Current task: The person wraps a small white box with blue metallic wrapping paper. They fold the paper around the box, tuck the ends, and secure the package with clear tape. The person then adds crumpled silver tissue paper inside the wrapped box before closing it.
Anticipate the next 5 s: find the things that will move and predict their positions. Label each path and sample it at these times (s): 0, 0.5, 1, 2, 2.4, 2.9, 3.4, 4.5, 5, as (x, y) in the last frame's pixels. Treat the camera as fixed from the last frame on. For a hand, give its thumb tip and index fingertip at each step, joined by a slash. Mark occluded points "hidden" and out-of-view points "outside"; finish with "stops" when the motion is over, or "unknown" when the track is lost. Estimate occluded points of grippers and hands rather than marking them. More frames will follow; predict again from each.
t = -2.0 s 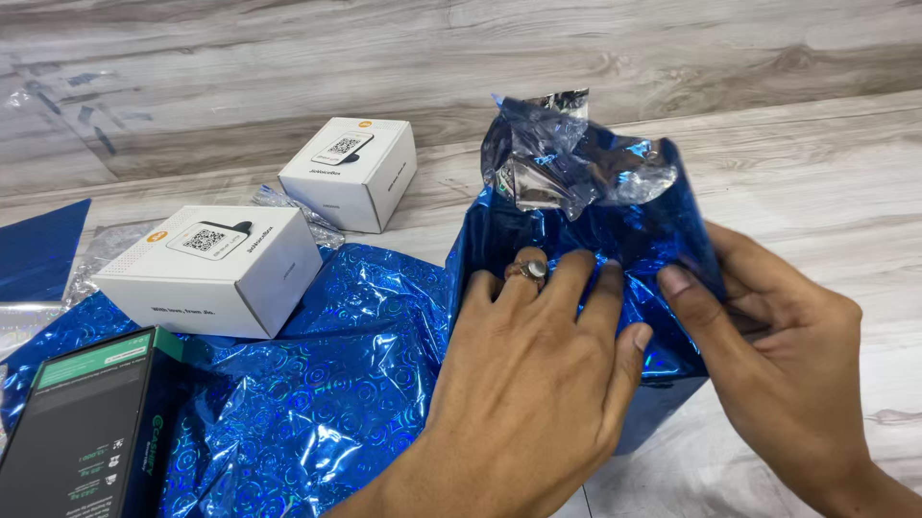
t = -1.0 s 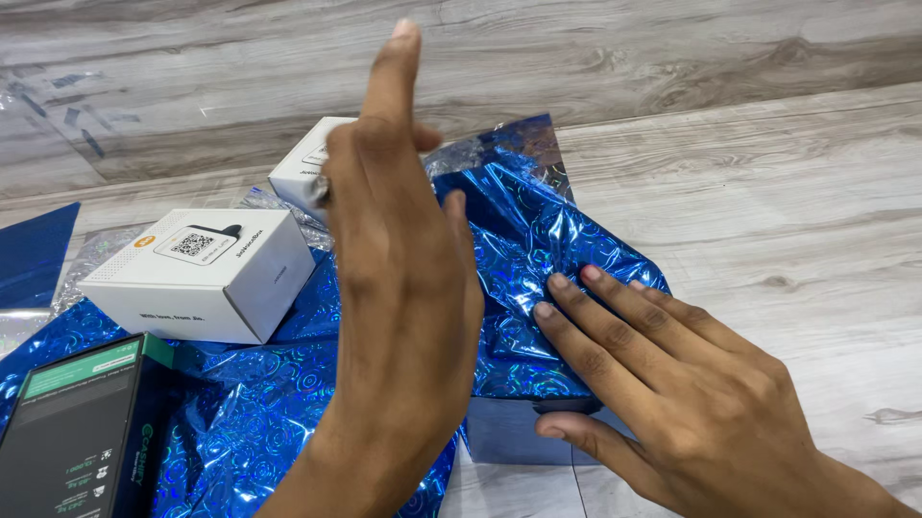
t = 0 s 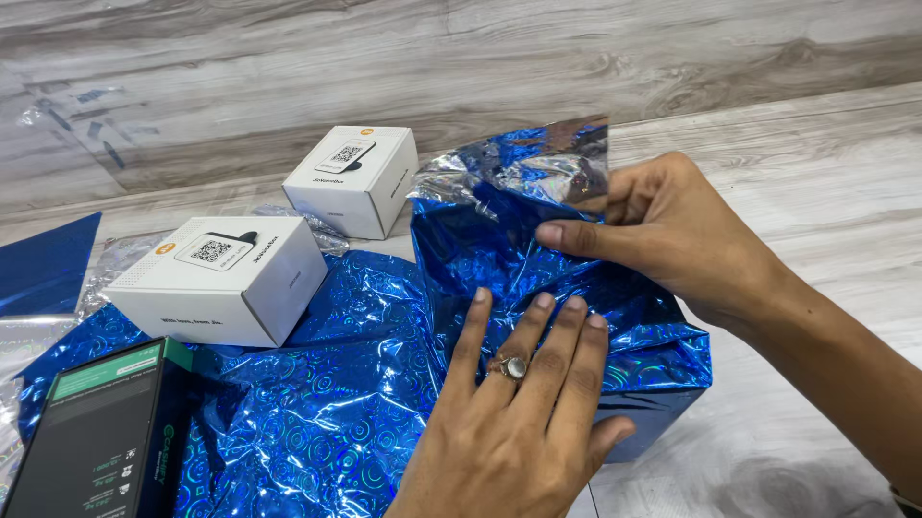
box wrapped in blue metallic paper: (569, 309) (569, 356) (565, 358) (557, 365) (558, 365) (562, 371) (558, 377) (569, 376) (569, 373)
left hand: (635, 422)/(588, 327) (613, 415)/(549, 348) (601, 445)/(469, 319) (407, 292)/(429, 247) (408, 326)/(347, 312) (423, 324)/(414, 263) (406, 337)/(284, 247) (468, 372)/(466, 261) (524, 403)/(549, 351)
right hand: (546, 240)/(542, 236) (627, 342)/(567, 319) (601, 397)/(569, 367) (559, 408)/(554, 378) (569, 402)/(548, 372) (566, 390)/(543, 367) (535, 427)/(526, 379) (573, 426)/(559, 385) (596, 444)/(573, 422)

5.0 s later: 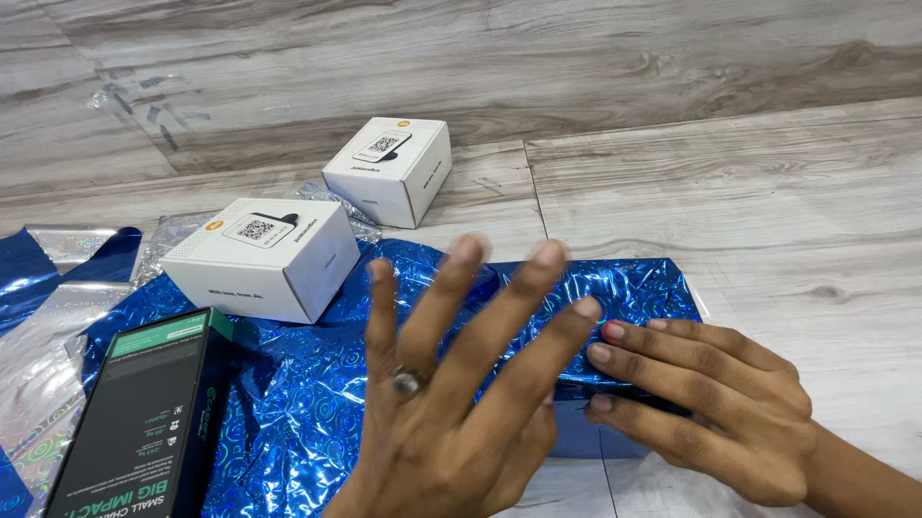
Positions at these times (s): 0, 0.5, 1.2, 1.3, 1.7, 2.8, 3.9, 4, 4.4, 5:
box wrapped in blue metallic paper: (594, 353) (596, 349) (570, 357) (574, 361) (573, 360) (590, 313) (598, 306) (604, 299) stops
left hand: (549, 372)/(577, 320) (537, 391)/(553, 366) (418, 279)/(468, 218) (434, 335)/(466, 262) (467, 261)/(454, 197) (496, 189)/(399, 118) (577, 148)/(567, 50) (583, 137)/(577, 33) (564, 115)/(579, 26) (572, 102)/(578, 7)
right hand: (617, 423)/(596, 399) (627, 411)/(672, 349) (564, 394)/(537, 352) (563, 395)/(536, 352) (557, 393)/(554, 326) (700, 200)/(677, 164) (697, 139)/(685, 102) (706, 181)/(665, 173) (585, 288)/(572, 198) (546, 394)/(543, 265)

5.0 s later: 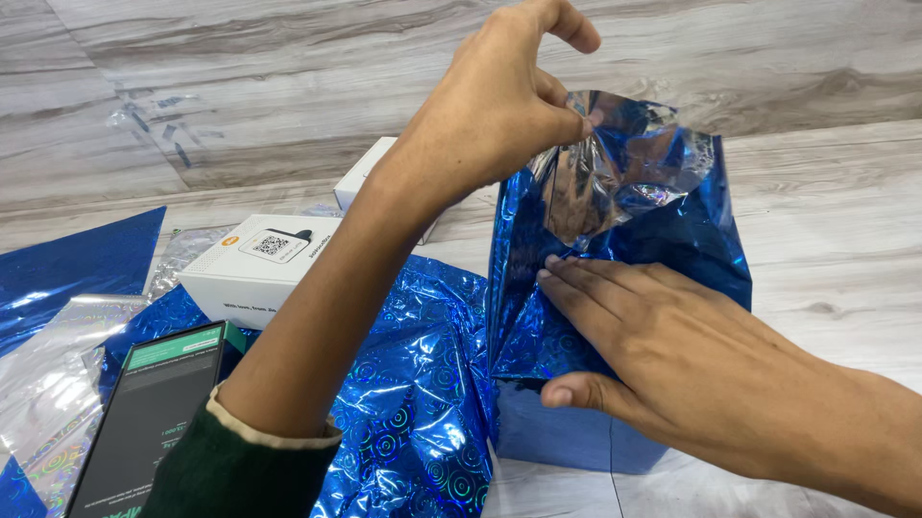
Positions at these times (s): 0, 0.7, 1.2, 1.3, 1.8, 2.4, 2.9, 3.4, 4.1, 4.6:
box wrapped in blue metallic paper: (612, 309) (605, 341) (600, 349) (604, 350) (611, 351) (605, 352) (603, 347) (592, 353) (588, 361) (598, 356)
left hand: (582, 126)/(588, 39) (627, 343)/(649, 256) (624, 460)/(617, 407) (609, 450)/(627, 411) (703, 483)/(726, 439) (635, 363)/(653, 290) (681, 393)/(691, 336) (692, 424)/(704, 405) (620, 476)/(651, 433) (545, 420)/(504, 226)
right hand: (557, 403)/(552, 279) (578, 409)/(600, 363) (703, 400)/(729, 387) (723, 365)/(773, 325) (755, 293)/(768, 255) (754, 282)/(755, 248) (753, 306)/(772, 208) (621, 312)/(607, 257) (612, 317)/(562, 277) (708, 315)/(673, 230)

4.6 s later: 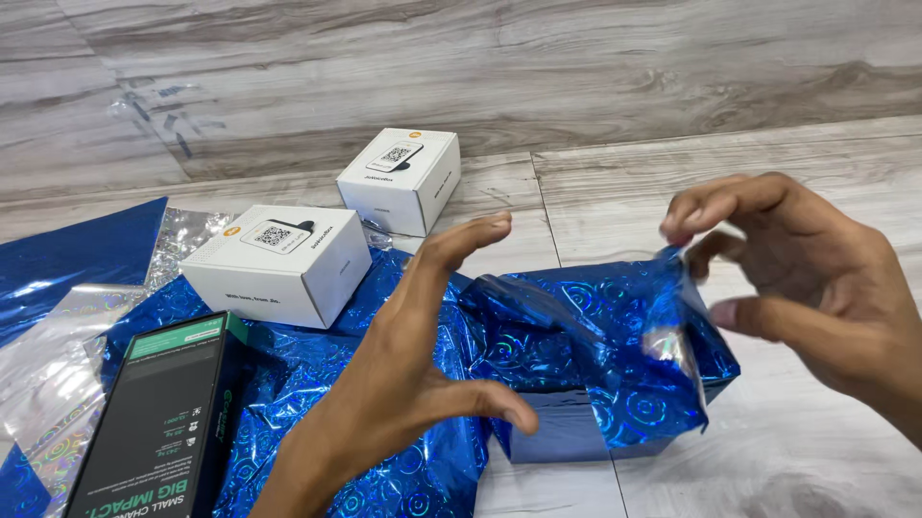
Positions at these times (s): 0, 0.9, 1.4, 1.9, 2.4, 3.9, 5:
box wrapped in blue metallic paper: (605, 353) (614, 318) (609, 293) (587, 242) (592, 233) (578, 252) (591, 248)
left hand: (552, 419)/(510, 219) (520, 295)/(446, 210) (483, 260)/(442, 164) (488, 188)/(400, 132) (632, 252)/(597, 228) (538, 206)/(513, 174) (547, 170)/(515, 168)
right hand: (718, 311)/(683, 224) (610, 370)/(584, 314) (538, 360)/(570, 259) (587, 306)/(596, 223) (655, 160)/(666, 114) (586, 201)/(575, 147) (666, 166)/(673, 141)

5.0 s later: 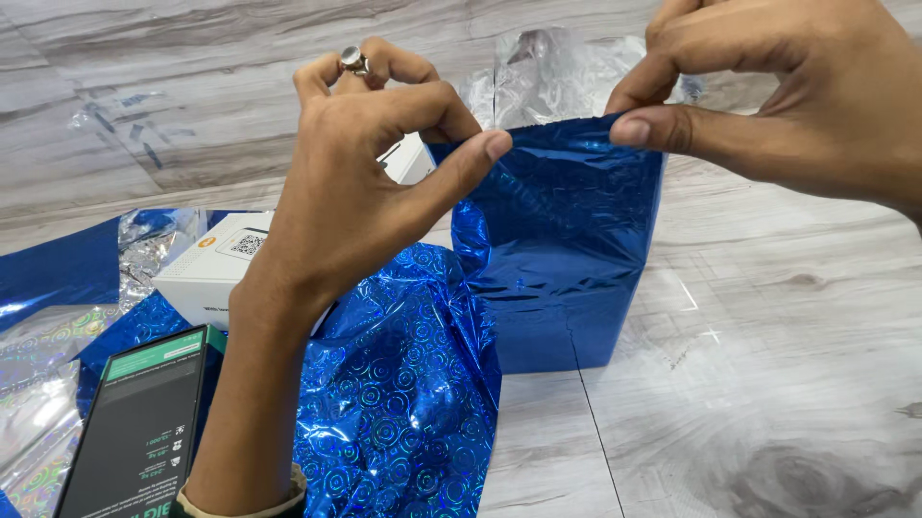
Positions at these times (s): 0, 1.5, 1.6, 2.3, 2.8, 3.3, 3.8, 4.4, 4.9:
box wrapped in blue metallic paper: (555, 237) (568, 232) (572, 235) (572, 238) (565, 233) (546, 236) (559, 232) (573, 237) (573, 223)
left hand: (504, 161)/(472, 161) (456, 247)/(444, 191) (463, 235)/(452, 188) (469, 229)/(454, 183) (433, 227)/(460, 223) (451, 255)/(459, 194) (479, 263)/(501, 191) (509, 282)/(533, 229) (630, 290)/(544, 198)
right hand: (624, 150)/(631, 125) (593, 287)/(655, 181) (608, 269)/(657, 170) (589, 276)/(606, 218) (609, 288)/(727, 190) (508, 169)/(528, 141) (619, 194)/(637, 168) (570, 325)/(582, 319) (599, 244)/(663, 172)

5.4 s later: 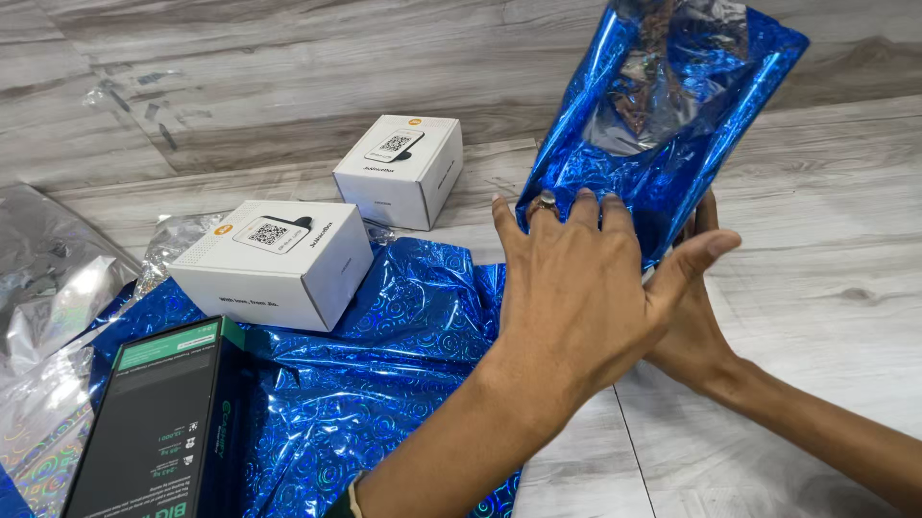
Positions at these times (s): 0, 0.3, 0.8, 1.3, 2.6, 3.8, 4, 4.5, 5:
box wrapped in blue metallic paper: (619, 230) (635, 234) (634, 222) (618, 235) (602, 224) (594, 238) stops
left hand: (711, 256)/(599, 221) (601, 231)/(606, 212) (620, 235)/(623, 196) (627, 225)/(628, 189) (603, 198)/(615, 190) (525, 99)/(492, 49) (521, 146)/(482, 91) (513, 134)/(446, 75) (539, 126)/(460, 80)
right hand: (591, 303)/(644, 206) (637, 343)/(640, 229) (658, 210)/(709, 128) (650, 213)/(649, 154) (649, 211)/(653, 129) (571, 305)/(599, 196) (566, 304)/(591, 199) stops

